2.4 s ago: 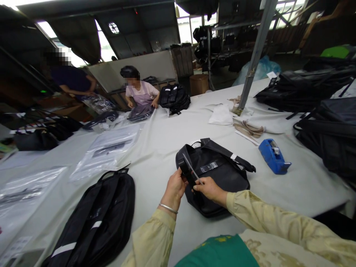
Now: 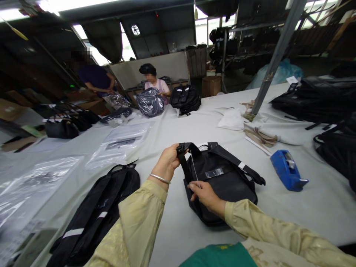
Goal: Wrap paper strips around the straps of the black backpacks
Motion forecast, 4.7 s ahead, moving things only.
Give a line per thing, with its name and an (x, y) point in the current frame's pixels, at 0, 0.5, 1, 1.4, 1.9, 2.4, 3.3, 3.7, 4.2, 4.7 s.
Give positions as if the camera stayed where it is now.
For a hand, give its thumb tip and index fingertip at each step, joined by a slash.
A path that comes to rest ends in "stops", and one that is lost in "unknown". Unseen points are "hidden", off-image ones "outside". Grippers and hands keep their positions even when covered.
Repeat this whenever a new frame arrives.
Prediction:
white paper strip: (194, 168) (189, 159) (185, 177) (190, 170) (193, 170) (182, 180) (201, 175) (204, 194) (183, 181) (183, 183)
right hand: (191, 184)/(190, 186) (186, 177)/(188, 176) (185, 190)/(191, 193) (186, 184)/(188, 176) (193, 175)/(194, 176) (196, 182)/(194, 182) (201, 175)/(201, 180) (217, 199)/(217, 202) (193, 189)/(197, 190) (199, 189)/(197, 187)

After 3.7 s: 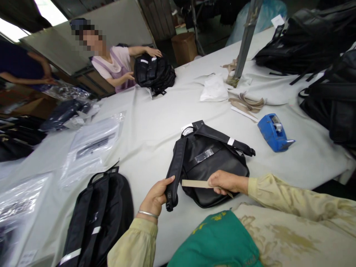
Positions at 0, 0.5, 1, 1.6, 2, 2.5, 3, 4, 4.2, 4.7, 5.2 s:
white paper strip: (196, 184) (171, 176) (171, 179) (171, 179) (182, 182) (177, 182) (180, 181) (178, 179) (179, 179) (180, 180) (183, 179)
left hand: (176, 178)/(175, 180) (182, 181)/(181, 184) (185, 184)/(184, 183) (181, 181)/(185, 185) (182, 181)/(185, 189) (182, 181)/(185, 186) (181, 182)/(185, 185) (181, 182)/(184, 184) (178, 179)/(183, 180) (180, 178)/(183, 180) (183, 178)/(184, 183)
right hand: (210, 186)/(210, 189) (184, 180)/(188, 181) (190, 180)/(188, 177) (173, 183)/(170, 177) (176, 182)/(168, 182) (178, 184)/(180, 184) (183, 182)/(181, 183) (182, 181)/(181, 183) (183, 181)/(181, 182) (181, 182)/(182, 180) (190, 173)/(193, 180)

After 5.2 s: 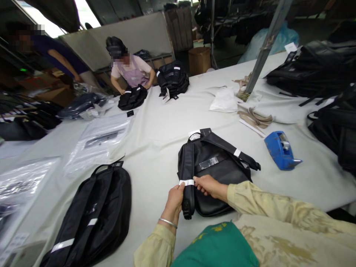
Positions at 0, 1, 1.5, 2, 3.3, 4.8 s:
white paper strip: (187, 182) hidden hidden hidden (189, 183) (206, 180)
right hand: (194, 178)/(196, 185) (259, 151)/(257, 154) (299, 156)/(297, 157) (288, 164)/(289, 168) (192, 182)/(196, 184) (227, 175)/(232, 175)

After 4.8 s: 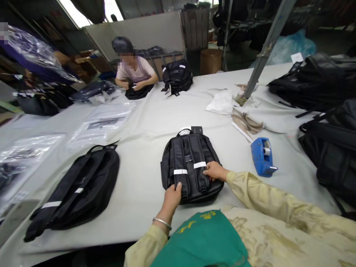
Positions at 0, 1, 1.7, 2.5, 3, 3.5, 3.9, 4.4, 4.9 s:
left hand: (179, 182)/(181, 189) (176, 196)/(182, 188) (186, 188)/(192, 184) (189, 193)/(194, 191) (192, 202)/(198, 191) (197, 205)/(201, 199) (194, 200)/(203, 190) (187, 192)/(194, 182) (206, 164)/(206, 157)
right hand: (201, 171)/(206, 171) (209, 185)/(206, 183) (216, 184)/(212, 178) (217, 179)/(212, 179) (224, 196)/(213, 188) (212, 195)/(204, 198) (211, 194)/(207, 196) (213, 175)/(212, 171) (204, 173)/(205, 175)

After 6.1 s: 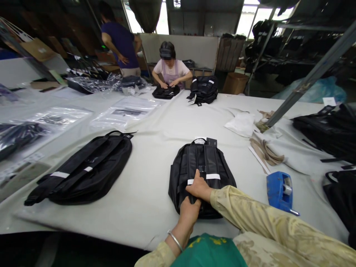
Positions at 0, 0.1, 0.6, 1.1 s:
left hand: (200, 197)/(198, 199) (200, 199)/(199, 200) (184, 202)/(182, 194) (199, 194)/(198, 182)
right hand: (188, 188)/(199, 169) (189, 185)/(199, 167) (210, 174)/(210, 164) (206, 188)/(210, 176)

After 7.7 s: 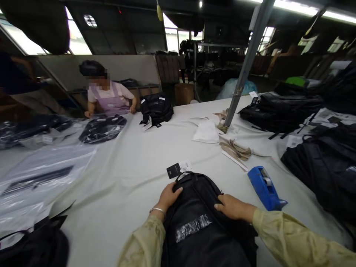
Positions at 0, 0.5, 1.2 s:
black backpack: (203, 228) (199, 216) (199, 208)
right hand: (215, 204)/(218, 205) (197, 173)/(195, 171) (199, 179)/(195, 175)

